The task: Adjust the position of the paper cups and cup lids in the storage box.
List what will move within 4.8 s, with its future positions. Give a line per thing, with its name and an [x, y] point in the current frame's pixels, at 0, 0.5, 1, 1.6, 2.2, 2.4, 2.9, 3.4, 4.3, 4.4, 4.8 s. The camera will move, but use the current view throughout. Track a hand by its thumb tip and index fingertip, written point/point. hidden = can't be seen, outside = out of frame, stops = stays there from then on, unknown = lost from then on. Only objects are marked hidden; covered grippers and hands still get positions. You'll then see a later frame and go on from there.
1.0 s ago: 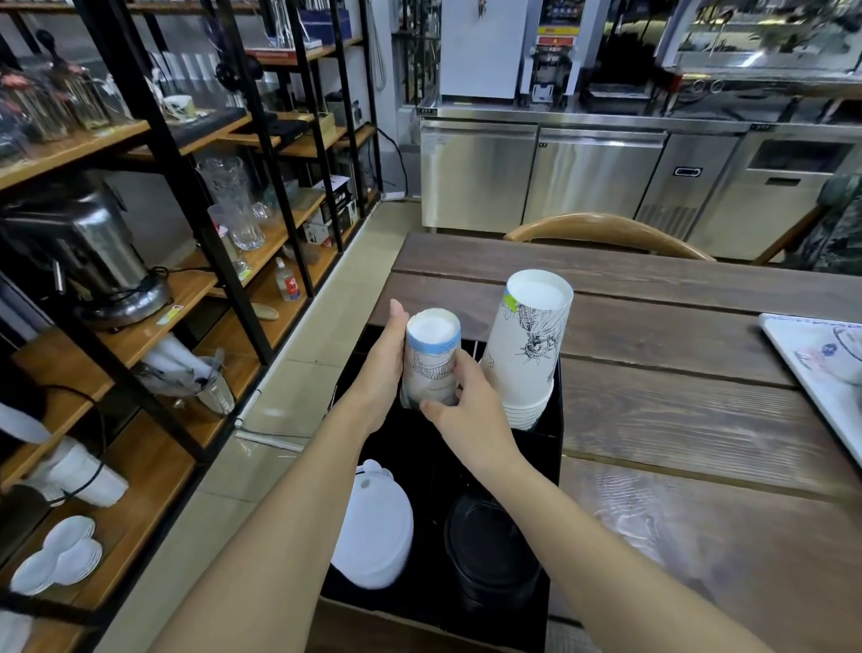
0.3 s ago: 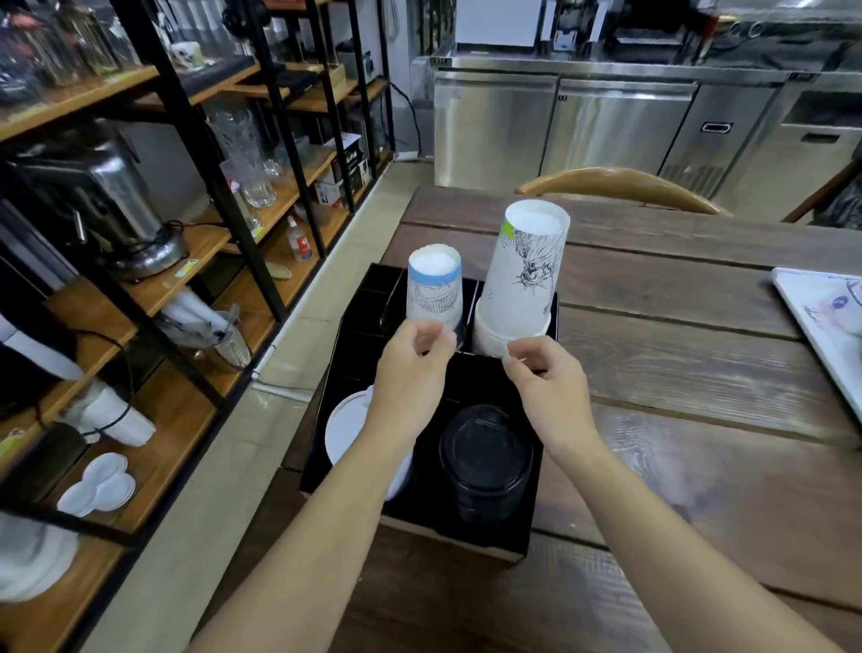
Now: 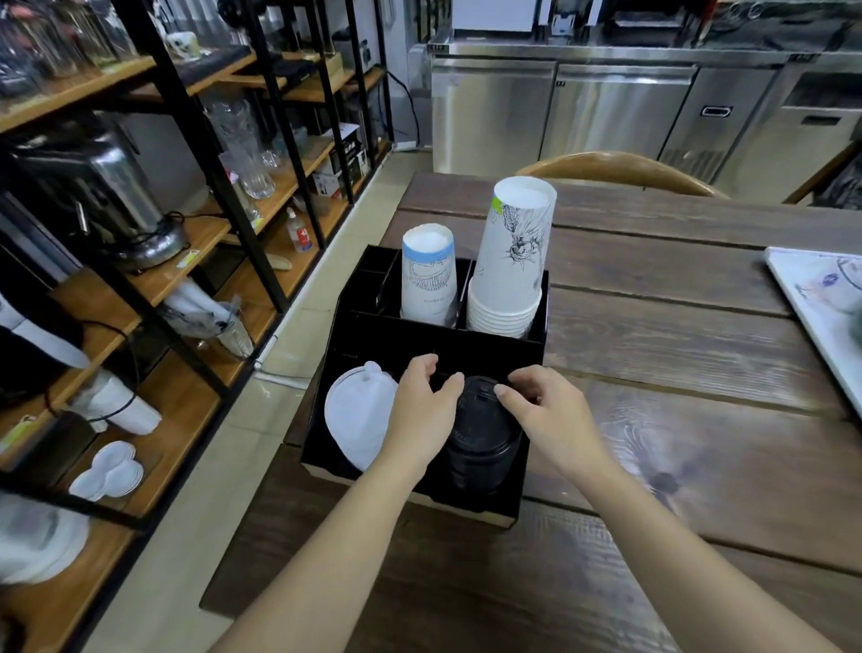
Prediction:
stack of black cup lids: [482, 434] [481, 436] [478, 439] [475, 444] stops
left hand: [458, 368]/[438, 348] [469, 393]/[460, 385] [465, 406]/[466, 403] [450, 402]/[458, 399] [390, 379]/[388, 358] [335, 395]/[322, 383] [349, 387]/[345, 392] [348, 396]/[339, 395] [348, 369]/[354, 366] [349, 372]/[356, 367] [356, 381]/[351, 370]
right hand: [498, 384]/[503, 376] [500, 398]/[498, 387] [476, 412]/[491, 403] [469, 419]/[481, 409] [452, 360]/[452, 345] [392, 369]/[398, 362] [385, 371]/[404, 385] [369, 367]/[367, 377] [379, 366]/[399, 367] [382, 366]/[397, 371] [380, 369]/[384, 375]

